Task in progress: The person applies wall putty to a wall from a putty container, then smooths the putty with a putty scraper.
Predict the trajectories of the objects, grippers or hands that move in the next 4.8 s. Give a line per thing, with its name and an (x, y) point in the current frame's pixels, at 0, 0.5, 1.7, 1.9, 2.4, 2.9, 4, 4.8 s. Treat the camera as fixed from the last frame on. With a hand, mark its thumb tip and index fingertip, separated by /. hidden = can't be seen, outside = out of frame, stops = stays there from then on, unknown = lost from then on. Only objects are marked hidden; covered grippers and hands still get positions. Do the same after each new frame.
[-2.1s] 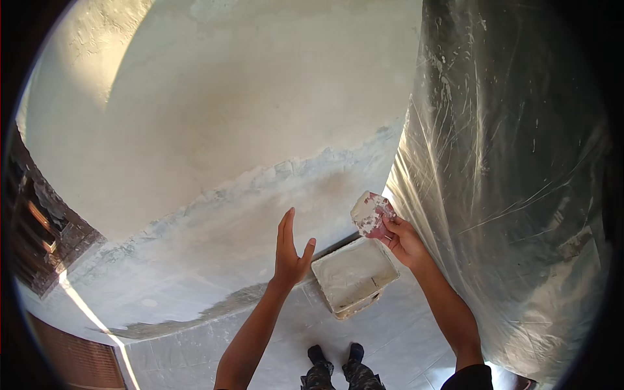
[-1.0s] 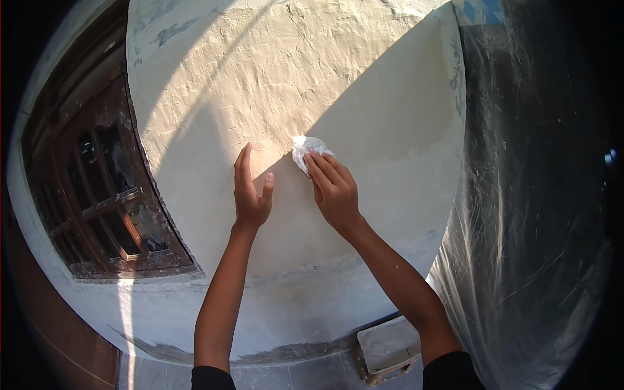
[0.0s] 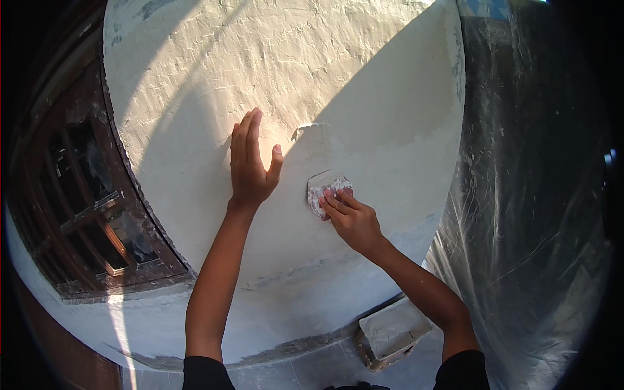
red putty scraper: (329, 194) (330, 165) (365, 128) (354, 135) (357, 142) (316, 132) (369, 138) (351, 153)
right hand: (332, 214)/(323, 199) (334, 168)/(338, 166) (357, 122)/(364, 125) (349, 133)/(358, 132) (364, 133)/(371, 135) (321, 127)/(335, 122) (373, 130)/(379, 133) (361, 143)/(370, 143)

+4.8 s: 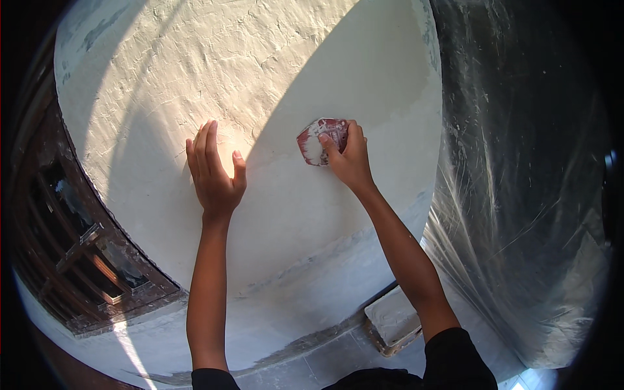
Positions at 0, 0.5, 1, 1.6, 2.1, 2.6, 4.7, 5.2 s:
red putty scraper: (323, 141) (315, 145) (347, 130) (333, 105) (338, 99) (342, 124) (283, 117) (302, 103)
right hand: (332, 130)/(343, 127) (324, 133)/(337, 127) (342, 124)/(352, 124) (332, 101)/(346, 97) (336, 93)/(348, 91) (338, 117)/(346, 118) (333, 81)/(339, 84) (308, 99)/(319, 95)

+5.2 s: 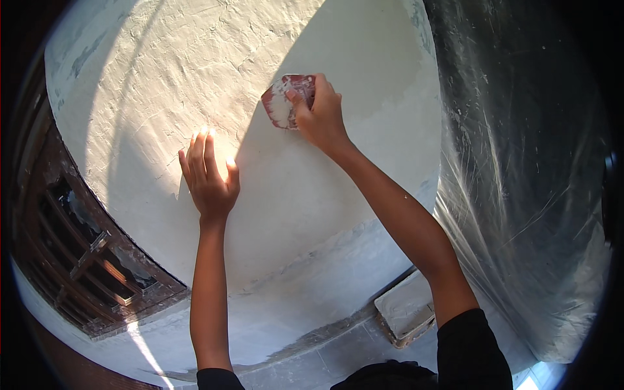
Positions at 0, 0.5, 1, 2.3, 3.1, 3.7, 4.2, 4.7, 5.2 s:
red putty scraper: (289, 100) (328, 97) (352, 114) (440, 290) (433, 300) (434, 305) (433, 307) (438, 301) (430, 291)
left hand: (225, 159)/(209, 133) (223, 159)/(207, 134) (225, 165)/(206, 139) (384, 318)/(382, 306) (400, 339)/(382, 329) (400, 339)/(383, 329) (400, 340)/(383, 329) (398, 342)/(383, 330) (390, 323)/(380, 311)
right hand: (293, 96)/(305, 90) (328, 92)/(338, 91) (355, 106)/(362, 108) (445, 285)/(444, 284) (436, 298)/(435, 298) (437, 303)/(435, 303) (435, 306)/(431, 306) (438, 300)/(433, 301) (433, 284)/(429, 287)

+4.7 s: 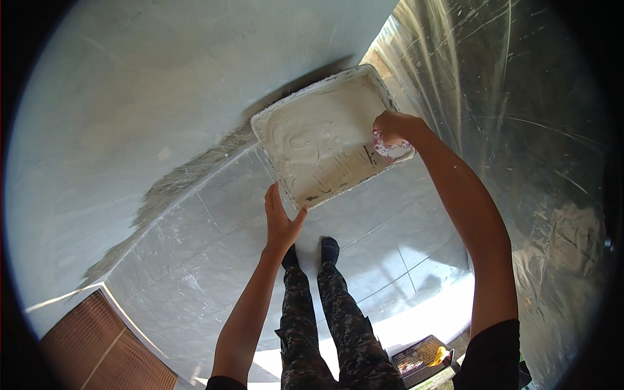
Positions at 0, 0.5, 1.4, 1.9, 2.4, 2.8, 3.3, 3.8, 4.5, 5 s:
red putty scraper: (389, 145) (390, 129) hidden hidden hidden hidden hidden hidden hidden hidden
left hand: (304, 208)/(276, 181) (276, 192)/(247, 157) unknown
right hand: (390, 143)/(379, 139) (402, 114)/(387, 116) unknown

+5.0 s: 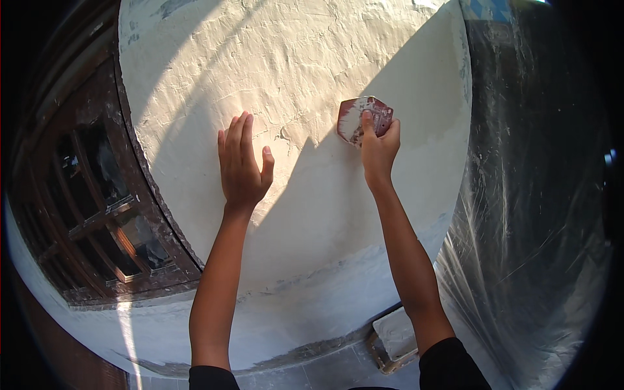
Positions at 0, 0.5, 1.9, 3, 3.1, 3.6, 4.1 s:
red putty scraper: (364, 120) (330, 121) (317, 143) (340, 128) (357, 124) (337, 142) (358, 147)
right hand: (359, 114)/(366, 124) (330, 118)/(344, 122) (320, 138)/(338, 136) (351, 118)/(361, 123) (354, 121)/(364, 125) (350, 130)/(360, 135) (364, 139)/(372, 146)

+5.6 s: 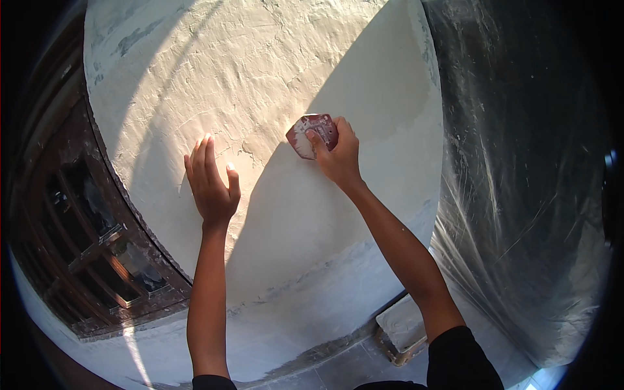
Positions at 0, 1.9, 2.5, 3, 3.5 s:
red putty scraper: (311, 136) (351, 135) (288, 138) (262, 148) (264, 141)
right hand: (320, 124)/(331, 124) (350, 130)/(358, 135) (286, 133)/(301, 130) (269, 141)/(280, 134) (271, 139)/(282, 133)

